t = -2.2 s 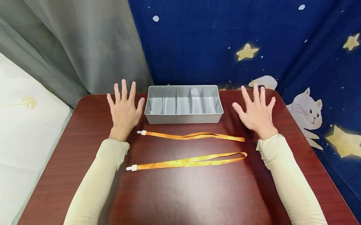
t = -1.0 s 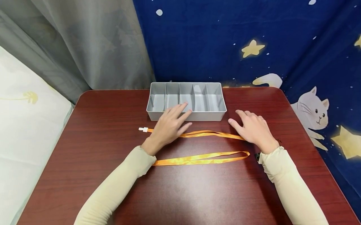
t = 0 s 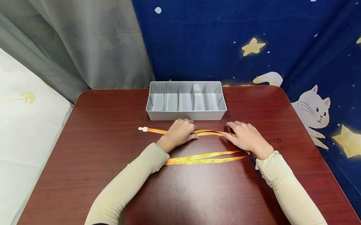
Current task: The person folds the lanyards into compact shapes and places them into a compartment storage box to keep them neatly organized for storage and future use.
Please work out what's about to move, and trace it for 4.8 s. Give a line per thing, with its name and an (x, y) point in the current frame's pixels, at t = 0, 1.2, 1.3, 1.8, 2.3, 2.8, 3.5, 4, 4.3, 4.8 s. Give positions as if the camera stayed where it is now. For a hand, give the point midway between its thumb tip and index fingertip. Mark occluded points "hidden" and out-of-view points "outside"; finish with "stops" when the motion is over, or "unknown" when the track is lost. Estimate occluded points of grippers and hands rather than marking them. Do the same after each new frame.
orange lanyard with white clip: (196, 133) (197, 130) (197, 129) (198, 124) (200, 117) (204, 113) (205, 111) (205, 108) stops
left hand: (192, 136) (188, 129) (189, 128) (188, 120) (189, 114) (193, 108) (195, 101) (195, 95) (197, 89) (196, 87)
right hand: (222, 130) (220, 132) (220, 131) (217, 130) (214, 129) (209, 125) (205, 128) (203, 127) (204, 126) (201, 127)

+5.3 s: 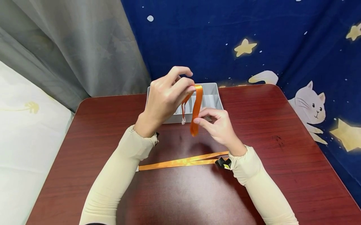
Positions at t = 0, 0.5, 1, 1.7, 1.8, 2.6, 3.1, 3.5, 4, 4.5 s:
orange lanyard with white clip: (197, 104) (195, 104) (190, 107) (186, 107) (185, 107) (185, 108) (187, 108) (189, 107) (187, 108) (185, 109)
left hand: (191, 85) (191, 83) (191, 83) (187, 81) (186, 81) (186, 80) (181, 76) (174, 75) stops
right hand: (192, 121) (189, 115) (187, 112) (180, 113) (180, 113) (182, 112) (182, 113) (187, 113) (184, 117) (182, 118)

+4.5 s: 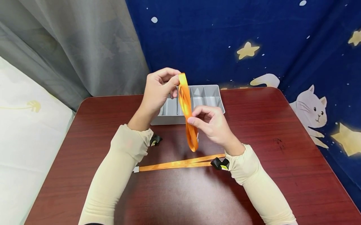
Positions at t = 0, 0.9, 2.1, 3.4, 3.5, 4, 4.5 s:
orange lanyard with white clip: (188, 111) (195, 111) (197, 104) (209, 90) (210, 89) (214, 85) (215, 84)
left hand: (179, 76) (170, 85) (181, 82) (199, 115) (199, 115) (194, 114) (199, 124)
right hand: (186, 120) (193, 117) (196, 111) (205, 97) (206, 96) (209, 93) (210, 93)

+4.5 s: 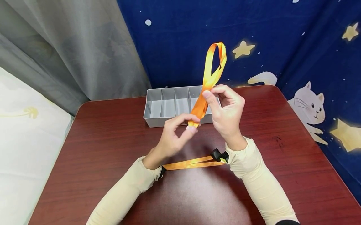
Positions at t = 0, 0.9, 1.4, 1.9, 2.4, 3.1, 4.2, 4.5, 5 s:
orange lanyard with white clip: (209, 84) (215, 86) (216, 94) (220, 96) (220, 98) (220, 100) (193, 110) stops
left hand: (194, 124) (193, 122) (195, 129) (193, 129) (192, 131) (193, 131) (188, 121) stops
right hand: (204, 93) (209, 87) (215, 82) (218, 81) (226, 78) (230, 76) (192, 112) stops

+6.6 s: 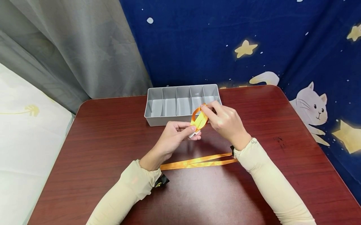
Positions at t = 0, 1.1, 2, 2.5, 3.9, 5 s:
orange lanyard with white clip: (200, 119) (206, 116) (200, 108) (201, 113) (202, 111) (198, 120)
left hand: (195, 129) (195, 129) (191, 120) (193, 127) (193, 124) (196, 126)
right hand: (201, 108) (205, 104) (200, 110) (193, 118) (195, 111) (201, 113)

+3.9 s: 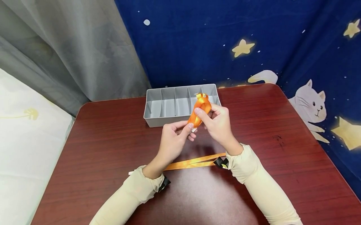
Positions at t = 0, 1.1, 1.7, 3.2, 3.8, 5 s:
orange lanyard with white clip: (200, 111) (196, 120) (194, 123) (196, 125) (192, 121) (206, 100)
left hand: (191, 124) (195, 126) (192, 128) (195, 132) (191, 127) (205, 106)
right hand: (193, 111) (199, 112) (196, 116) (197, 117) (195, 120) (205, 100)

